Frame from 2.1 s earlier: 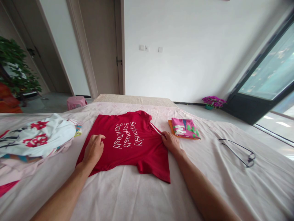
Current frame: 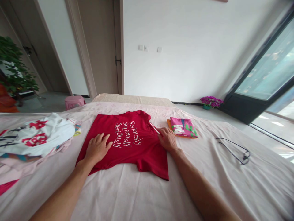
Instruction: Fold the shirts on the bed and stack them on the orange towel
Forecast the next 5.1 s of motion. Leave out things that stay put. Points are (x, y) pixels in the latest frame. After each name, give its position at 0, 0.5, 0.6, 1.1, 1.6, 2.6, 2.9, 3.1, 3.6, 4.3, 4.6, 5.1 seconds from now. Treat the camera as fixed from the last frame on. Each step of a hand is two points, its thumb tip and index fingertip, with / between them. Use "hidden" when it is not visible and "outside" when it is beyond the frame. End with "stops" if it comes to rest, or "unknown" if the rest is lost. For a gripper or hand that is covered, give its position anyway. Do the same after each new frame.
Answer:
left hand: (110, 142)/(109, 135) (109, 144)/(109, 135) (108, 146)/(108, 136) (93, 167)/(98, 153) (82, 170)/(88, 169) (90, 137)/(89, 133) (91, 146)/(87, 138) (89, 143)/(89, 137) (95, 148)/(92, 141) (90, 148)/(92, 143) (91, 148)/(93, 143) (91, 151)/(92, 146)
right hand: (159, 135)/(157, 130) (155, 139)/(153, 132) (156, 139)/(154, 132) (169, 151)/(162, 146) (163, 159)/(160, 160) (154, 130)/(153, 134) (159, 145)/(159, 138) (162, 144)/(159, 137) (163, 147)/(157, 137) (155, 136)/(151, 131) (148, 147)/(141, 143) (147, 143)/(147, 134)

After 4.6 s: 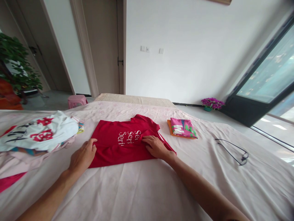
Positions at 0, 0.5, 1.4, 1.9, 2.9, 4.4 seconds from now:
left hand: (94, 145)/(95, 141) (93, 147)/(95, 143) (108, 155)/(110, 143) (101, 152)/(100, 141) (106, 153)/(108, 142) (110, 156)/(111, 143)
right hand: (148, 146)/(141, 141) (147, 142)/(148, 134) (151, 143)/(151, 134) (155, 144)/(155, 135) (159, 142)/(157, 137) (165, 138)/(161, 134)

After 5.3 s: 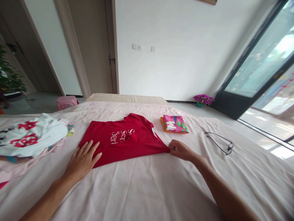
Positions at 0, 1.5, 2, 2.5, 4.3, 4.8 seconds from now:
red T-shirt with white lettering: (121, 141) (119, 141) (118, 141) (119, 142) (119, 148) (119, 147)
left hand: (98, 154)/(98, 143) (103, 155)/(105, 143) (95, 125)/(98, 122) (97, 123)/(96, 123) (84, 137)/(81, 135) (80, 152)/(80, 148)
right hand: (174, 152)/(171, 152) (147, 132)/(145, 131) (143, 116)/(141, 114) (139, 116)/(139, 117) (154, 131)/(149, 127) (157, 143)/(151, 142)

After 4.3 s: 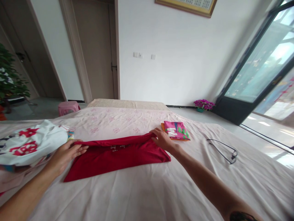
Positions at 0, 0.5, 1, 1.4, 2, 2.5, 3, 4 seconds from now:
left hand: (84, 145)/(81, 142) (79, 160)/(79, 156) (77, 164)/(81, 160) (72, 167)/(77, 165) (128, 158)/(131, 158) (149, 157)/(152, 157) (116, 144)/(118, 142) (122, 158)/(122, 147)
right hand: (155, 138)/(150, 134) (158, 151)/(152, 150) (158, 152)/(152, 151) (161, 154)/(154, 153) (166, 141)/(160, 135) (166, 139)/(160, 136) (140, 154)/(138, 142) (127, 156)/(125, 145)

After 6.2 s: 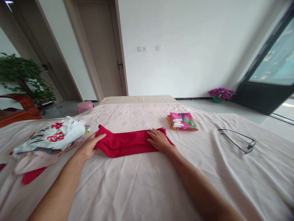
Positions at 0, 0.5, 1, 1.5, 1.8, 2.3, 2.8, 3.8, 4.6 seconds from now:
right hand: (148, 140)/(147, 132) (149, 140)/(147, 133) (149, 140)/(147, 132) (149, 140)/(147, 132) (149, 140)/(147, 133) (156, 137)/(150, 132) (157, 137)/(152, 130) (152, 136)/(150, 137) (137, 133)/(139, 133)

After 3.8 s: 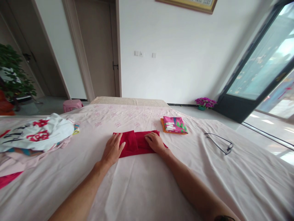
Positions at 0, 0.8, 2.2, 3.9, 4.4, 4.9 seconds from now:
red T-shirt with white lettering: (137, 143) (134, 144) (135, 144) (147, 140) (151, 140) (155, 143)
left hand: (123, 142)/(122, 134) (120, 141)/(116, 134) (127, 145)/(124, 136) (138, 130)/(135, 127) (153, 128)/(149, 124) (155, 134)/(153, 128)
right hand: (147, 137)/(145, 138) (132, 134)/(134, 134) (137, 136)/(136, 127) unknown

